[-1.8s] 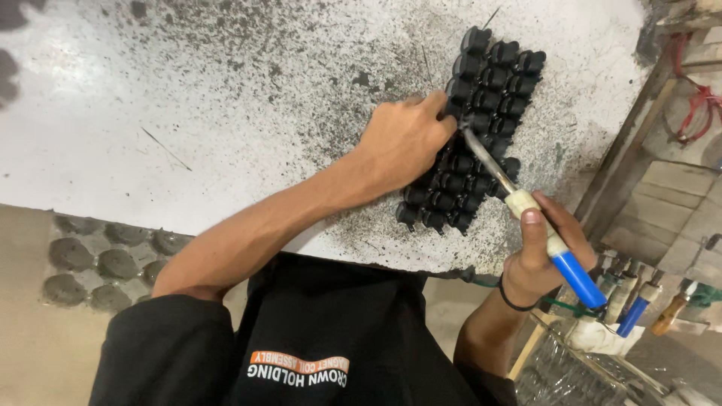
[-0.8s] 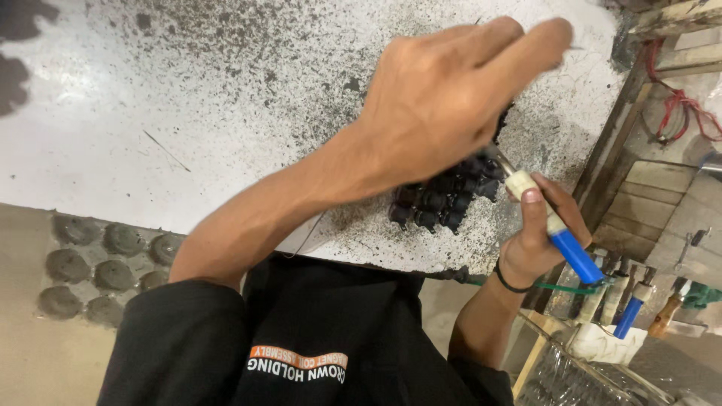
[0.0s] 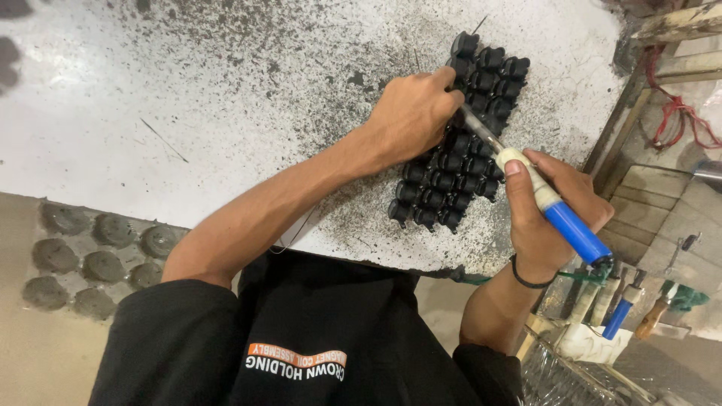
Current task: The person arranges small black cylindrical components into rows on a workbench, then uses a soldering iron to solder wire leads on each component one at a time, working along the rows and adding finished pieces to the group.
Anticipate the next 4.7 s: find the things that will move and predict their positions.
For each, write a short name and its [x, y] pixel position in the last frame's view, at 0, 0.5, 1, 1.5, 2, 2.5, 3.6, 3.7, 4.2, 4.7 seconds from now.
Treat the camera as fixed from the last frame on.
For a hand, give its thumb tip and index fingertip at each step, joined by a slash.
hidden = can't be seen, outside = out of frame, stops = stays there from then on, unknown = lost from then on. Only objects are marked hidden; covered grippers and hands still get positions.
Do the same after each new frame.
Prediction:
blue-handled soldering iron: [532, 184] [557, 189] [551, 167] [557, 154] [571, 148] [567, 140] [574, 123] [572, 122] [565, 320] [573, 291]
thin solder wire: [298, 230] [318, 220] [305, 223] [308, 221] [307, 221] [308, 219] [332, 188] [329, 183] [294, 189] [396, 243]
left hand: [435, 114]/[444, 104] [507, 37]/[531, 18] [443, 89]/[449, 84] [452, 80]/[461, 74] [486, 5]/outside [450, 64]/[461, 58] [468, 52]/[470, 39] [466, 37]/[465, 33] outside [397, 237]/[406, 239]
right hand: [512, 161]/[527, 155] [548, 169]/[555, 152] [539, 151]/[550, 137] [536, 133]/[551, 119] [559, 129]/[570, 115] [555, 125]/[564, 109] [553, 102]/[563, 90] [554, 103]/[565, 92] [556, 307]/[565, 294] [536, 280]/[526, 252]

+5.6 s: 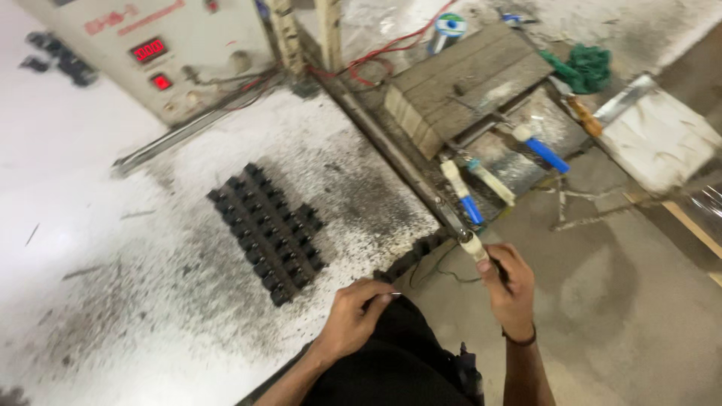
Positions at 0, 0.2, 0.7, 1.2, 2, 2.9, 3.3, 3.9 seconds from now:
cream-handled soldering iron: [474, 247] [391, 254] [364, 264] [367, 302] [366, 304] [367, 299] [361, 301] [361, 283]
thin solder wire: [395, 294] [410, 278] [367, 291] [299, 300] [302, 297] [303, 297] [301, 294] [293, 281]
left hand: [385, 297]/[392, 291] [406, 279]/[412, 275] [356, 300]/[361, 289] [293, 314]/[292, 298] [297, 312]/[296, 296] [302, 311]/[297, 297] [304, 307]/[298, 293] [289, 295]/[286, 285]
right hand: [481, 262]/[485, 253] [411, 266]/[406, 246] [400, 270]/[373, 246] [383, 307]/[379, 292] [381, 308]/[377, 292] [381, 303]/[376, 287] [379, 301]/[374, 286] [375, 283]/[369, 269]

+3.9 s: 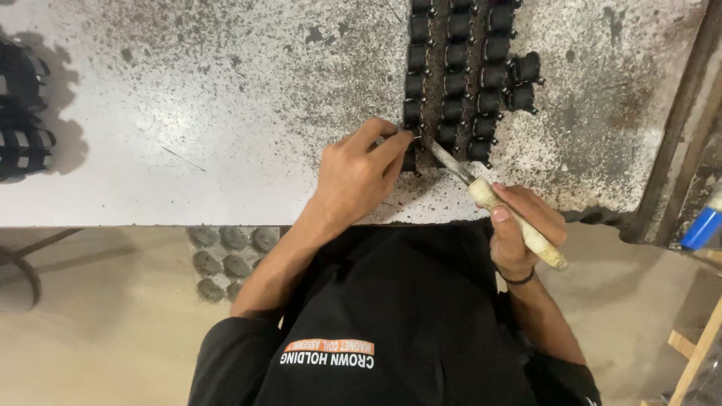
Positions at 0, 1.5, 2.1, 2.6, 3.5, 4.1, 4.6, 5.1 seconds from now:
cream-handled soldering iron: [496, 206] [502, 203] [513, 197] [512, 181] [509, 173] [512, 171] [507, 175] [526, 155]
thin solder wire: [416, 138] [423, 134] [428, 129] [436, 101] [429, 104] [428, 105] [430, 104] [459, 76]
left hand: [399, 147]/[406, 136] [410, 146]/[417, 135] [410, 142]/[416, 131] [398, 110]/[426, 86] [411, 120]/[421, 106] [413, 116]/[420, 107] [411, 117]/[418, 107] [400, 102]/[419, 77]
right hand: [501, 209]/[501, 185] [510, 206]/[515, 185] [518, 204]/[521, 183] [522, 190]/[527, 169] [518, 179]/[514, 157] [518, 181]/[523, 159] [517, 180]/[527, 160] [541, 159]/[538, 139]

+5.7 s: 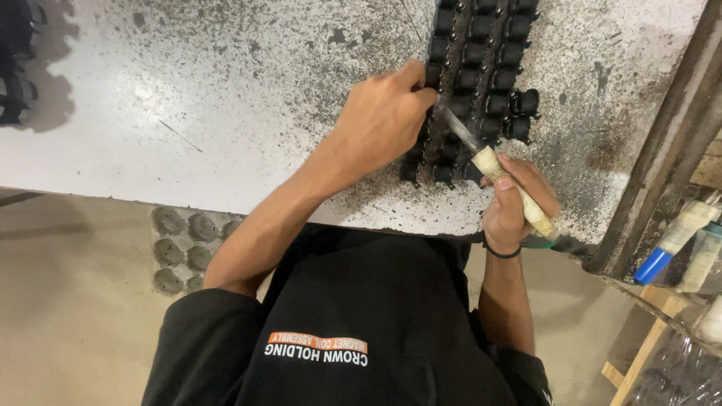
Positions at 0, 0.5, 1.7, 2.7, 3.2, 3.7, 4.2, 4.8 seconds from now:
cream-handled soldering iron: [498, 174] [498, 174] [500, 156] [513, 150] [507, 149] [523, 120] stops
thin solder wire: [438, 99] [436, 100] [314, 208] [317, 208] [318, 206] [311, 199] [310, 201] [314, 205]
left hand: [419, 103]/[424, 101] [419, 114]/[427, 101] [416, 73]/[442, 53] [424, 82]/[437, 75] [423, 77]/[432, 70] outside [425, 51]/[438, 41] [432, 59]/[437, 54]
right hand: [505, 180]/[507, 160] [511, 181]/[510, 161] [512, 160]/[512, 140] [518, 156]/[517, 135] [514, 152]/[511, 133] [533, 123]/[533, 107] [535, 123]/[533, 104] [538, 117]/[532, 101]

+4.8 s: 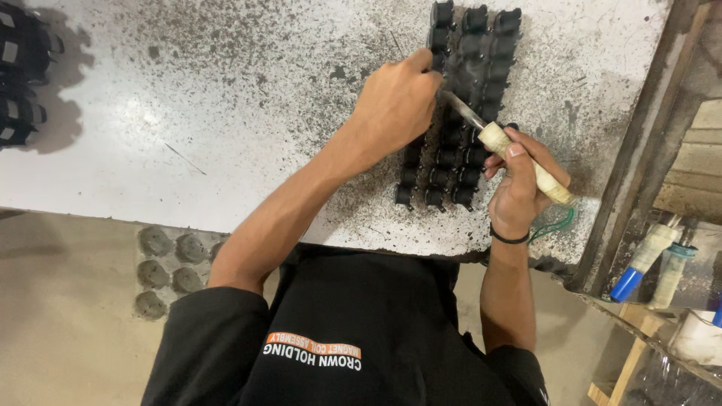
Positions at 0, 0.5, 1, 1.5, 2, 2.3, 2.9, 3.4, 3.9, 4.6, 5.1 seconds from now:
cream-handled soldering iron: [505, 147] [507, 145] [500, 146] [525, 115] [510, 117] [516, 116] [512, 117] [510, 119] [509, 116] [516, 92] [519, 91]
thin solder wire: [309, 227] [311, 224] [313, 219] [316, 210] [303, 220] [305, 222] [310, 219] [310, 220] [310, 214] stops
left hand: [422, 93]/[426, 89] [424, 87]/[426, 85] [423, 84]/[427, 83] outside [424, 66]/[431, 60] [424, 68]/[427, 64] [425, 68]/[431, 67] [425, 77]/[422, 74] [421, 63]/[427, 62] [418, 39]/[434, 29] [423, 41]/[428, 40]
right hand: [518, 147]/[512, 132] [519, 146]/[512, 131] [510, 148]/[506, 131] [536, 113]/[528, 99] [521, 118]/[517, 102] [530, 116]/[523, 101] [526, 116]/[519, 103] [524, 118]/[521, 101] [516, 120]/[511, 102] [525, 88]/[522, 75] [531, 86]/[523, 73]

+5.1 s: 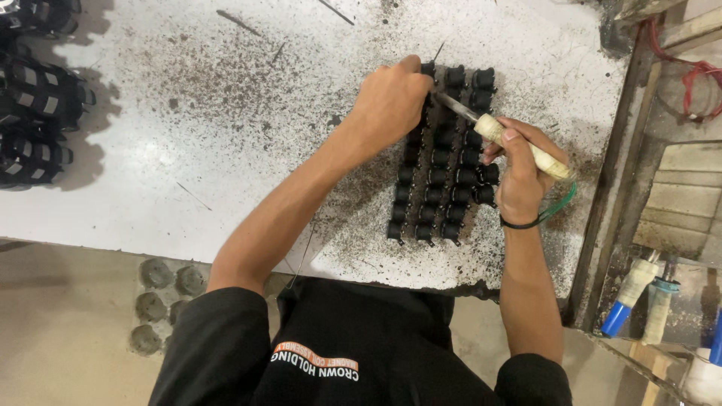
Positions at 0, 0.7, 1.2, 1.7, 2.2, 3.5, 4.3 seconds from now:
cream-handled soldering iron: [501, 135] [503, 134] [499, 133] [508, 125] [497, 119] [503, 116] [531, 118]
thin solder wire: [307, 246] [310, 245] [311, 251] [316, 232] [307, 248] [312, 242] [345, 216]
left hand: [413, 91]/[418, 91] [413, 98]/[413, 99] [416, 90]/[420, 87] [442, 74]/[448, 79] [412, 71]/[418, 70] [419, 65]/[424, 66] [475, 12]/outside
right hand: [511, 131]/[503, 120] [507, 131]/[501, 119] [507, 132]/[500, 120] [521, 122]/[518, 108] [501, 120]/[503, 108] [504, 117]/[504, 104] [539, 119]/[535, 105]

